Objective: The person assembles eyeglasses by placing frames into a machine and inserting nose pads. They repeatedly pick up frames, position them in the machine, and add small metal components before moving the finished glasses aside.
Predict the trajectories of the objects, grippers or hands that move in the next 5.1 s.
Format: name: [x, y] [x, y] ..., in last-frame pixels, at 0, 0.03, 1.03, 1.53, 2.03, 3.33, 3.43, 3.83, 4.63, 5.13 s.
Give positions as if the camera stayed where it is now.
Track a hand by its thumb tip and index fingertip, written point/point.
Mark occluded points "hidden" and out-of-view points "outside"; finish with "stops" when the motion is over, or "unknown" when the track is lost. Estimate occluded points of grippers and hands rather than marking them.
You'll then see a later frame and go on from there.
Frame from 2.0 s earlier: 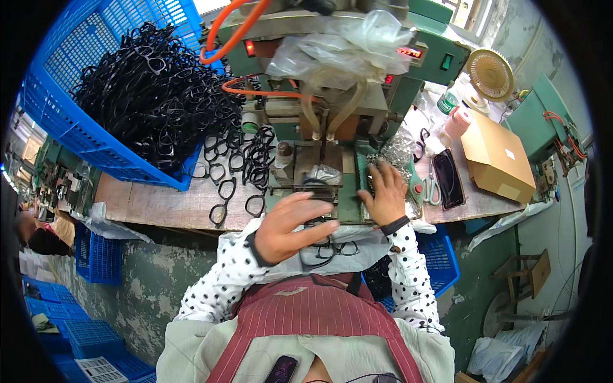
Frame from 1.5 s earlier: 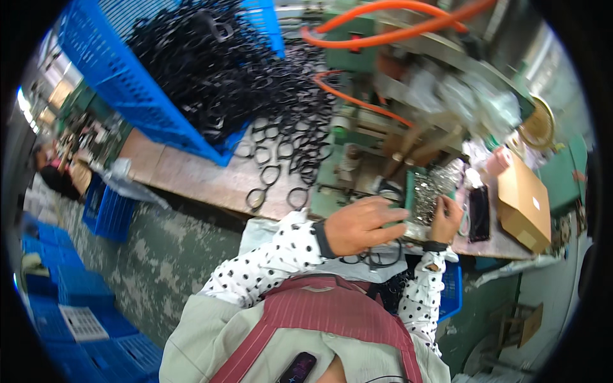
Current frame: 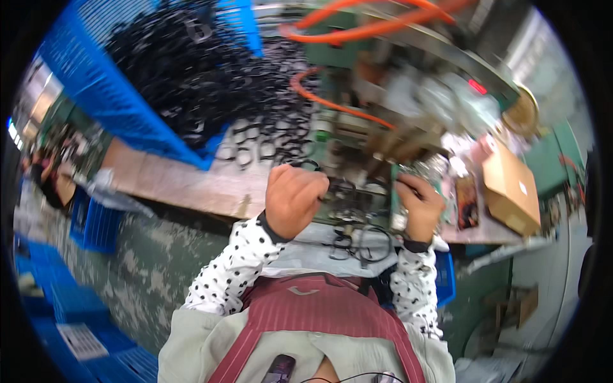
black eyeglass frame: [308, 170] [319, 170] [382, 226] [381, 226] [381, 226] hidden hidden hidden hidden hidden
black eyeglass frame: [294, 185] [294, 185] [294, 185] [294, 185] [286, 166] [303, 113] [330, 160] [378, 227] stops
left hand: [328, 193]/[328, 182] [334, 200]/[340, 189] [370, 238]/[396, 229] [350, 229]/[362, 217] [279, 183]/[283, 176] [326, 143]/[328, 122] [336, 170]/[347, 148] [366, 230]/[392, 223] [304, 154]/[300, 144] [279, 161]/[276, 154]
right hand: [399, 188]/[401, 177] [396, 189]/[398, 178] [429, 207]/[439, 202] [432, 203]/[434, 205] [427, 202]/[429, 199] [378, 174]/[405, 156] [378, 173]/[405, 156] [437, 193]/[447, 186] [425, 200]/[427, 199] [423, 197]/[425, 192]

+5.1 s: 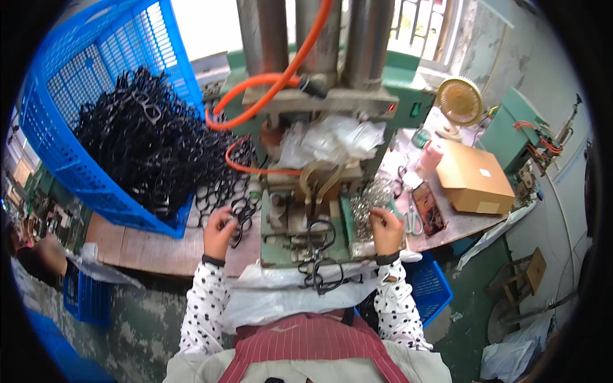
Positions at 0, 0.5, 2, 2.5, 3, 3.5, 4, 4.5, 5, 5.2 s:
black eyeglass frame: [238, 222] [244, 227] [325, 259] [325, 259] [325, 259] hidden hidden hidden hidden hidden
black eyeglass frame: hidden hidden hidden [220, 211] [317, 251] [322, 270] [331, 256] stops
black eyeglass frame: hidden hidden hidden hidden hidden hidden hidden hidden [230, 231] [235, 212]
left hand: [234, 223]/[231, 217] [244, 217]/[243, 221] [249, 227]/[246, 218] [230, 224]/[228, 218] [321, 259]/[332, 244] [321, 274]/[334, 262] [323, 265]/[339, 254] [246, 209]/[238, 201] [237, 236]/[235, 232] [236, 223]/[235, 221]
right hand: [371, 215]/[372, 211] [323, 222]/[336, 202] [380, 215]/[382, 214] [374, 217]/[375, 212] [327, 221]/[329, 208] [321, 213]/[338, 192] [374, 222]/[379, 218] [381, 217]/[384, 216] [382, 216]/[383, 212] [361, 213]/[360, 205]

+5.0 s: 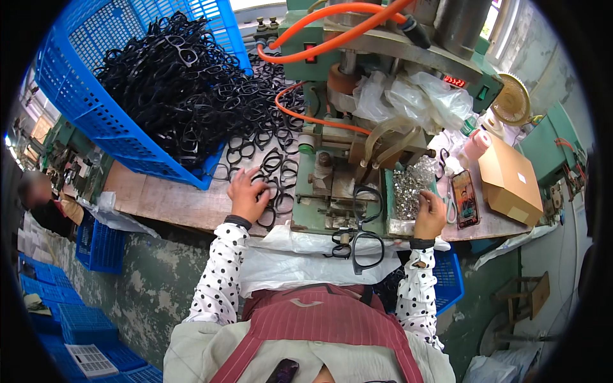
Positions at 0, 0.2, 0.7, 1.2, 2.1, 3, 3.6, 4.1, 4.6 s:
black eyeglass frame: [261, 187] [270, 167] [355, 227] [364, 228] [364, 228] [364, 228] hidden hidden hidden
black eyeglass frame: [274, 211] [274, 211] [274, 211] [274, 211] [266, 196] [310, 203] [313, 169] [363, 228] [365, 227]
left hand: [267, 193]/[265, 188] [270, 179]/[270, 177] [356, 240]/[376, 229] [356, 242]/[381, 231] [272, 205]/[267, 197] [304, 205]/[308, 195] [316, 173]/[326, 156] [353, 238]/[378, 230] [354, 238]/[379, 228]
right hand: [422, 197]/[423, 192] [405, 189]/[405, 180] [363, 183]/[381, 164] [420, 194]/[429, 187] [421, 196]/[423, 193] [372, 189]/[380, 175] [357, 182]/[380, 155] [411, 181]/[422, 171] [416, 196]/[419, 195]

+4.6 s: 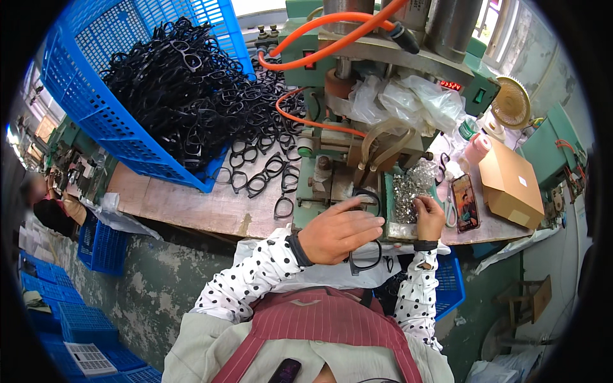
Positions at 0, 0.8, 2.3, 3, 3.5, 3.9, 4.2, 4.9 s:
black eyeglass frame: [265, 175] [260, 170] [304, 134] [364, 230] stops
black eyeglass frame: hidden hidden hidden hidden hidden [279, 169] [290, 186] [360, 243]
left hand: [353, 241]/[378, 231] [261, 176]/[257, 174] [307, 155]/[312, 142] [356, 241]/[381, 232] [293, 158]/[290, 151] [279, 160]/[276, 156] [292, 186]/[287, 170] [362, 250]/[382, 239]
right hand: [417, 201]/[419, 200] [417, 200]/[418, 195] [357, 183]/[381, 168] [413, 208]/[418, 207] [422, 200]/[423, 197] [423, 200]/[424, 197] [407, 190]/[407, 185] [368, 183]/[388, 161]

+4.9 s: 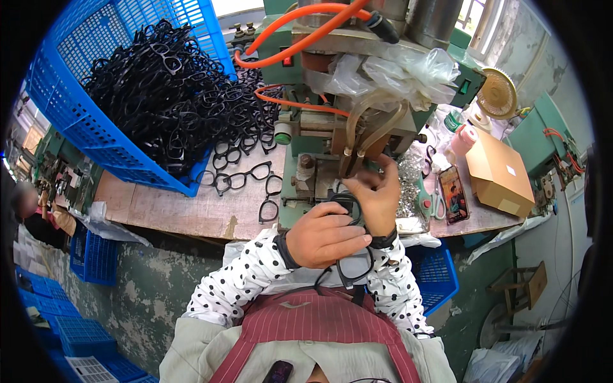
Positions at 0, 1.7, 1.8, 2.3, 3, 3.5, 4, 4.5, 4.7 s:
black eyeglass frame: [349, 239] [356, 228] [356, 228] hidden hidden hidden hidden hidden hidden
black eyeglass frame: [271, 198] [271, 200] [270, 200] [290, 195] [289, 130] [293, 134] [293, 138] [347, 230] [351, 228]
left hand: [349, 248]/[369, 235] [266, 184]/[261, 184] [269, 186]/[265, 193] [287, 191]/[285, 182] [287, 139]/[285, 136] [290, 145]/[289, 138] [291, 146]/[292, 141] [343, 236]/[361, 227] [347, 236]/[366, 225]
right hand: [352, 179]/[372, 156] [411, 189]/[412, 187] [408, 191]/[410, 188] [380, 180]/[382, 174] [342, 182]/[364, 168] [339, 181]/[364, 163] [340, 180]/[367, 162] [364, 176]/[384, 154] [411, 187]/[419, 180]

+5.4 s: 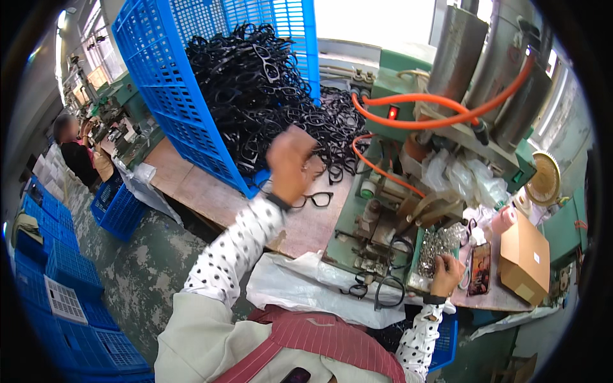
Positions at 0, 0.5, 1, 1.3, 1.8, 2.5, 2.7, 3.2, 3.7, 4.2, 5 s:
bunch of black eyeglass frames: [254, 144] [250, 124] [307, 139] [300, 138] hidden hidden hidden hidden hidden hidden hidden
bunch of black eyeglass frames: hidden hidden hidden [238, 102] [245, 83] [337, 141] [325, 143] hidden hidden hidden hidden
bunch of black eyeglass frames: hidden hidden hidden hidden hidden hidden [248, 71] [251, 67] [323, 111] [313, 151] [313, 151]
left hand: [317, 166]/[306, 142] [267, 120]/[247, 116] [317, 153]/[315, 142] [264, 133]/[260, 125] [243, 75]/[220, 77] [331, 155]/[345, 140] [326, 99]/[333, 98] [263, 86]/[260, 67] [328, 131]/[340, 121] [335, 199]/[342, 187] [290, 218]/[287, 214]

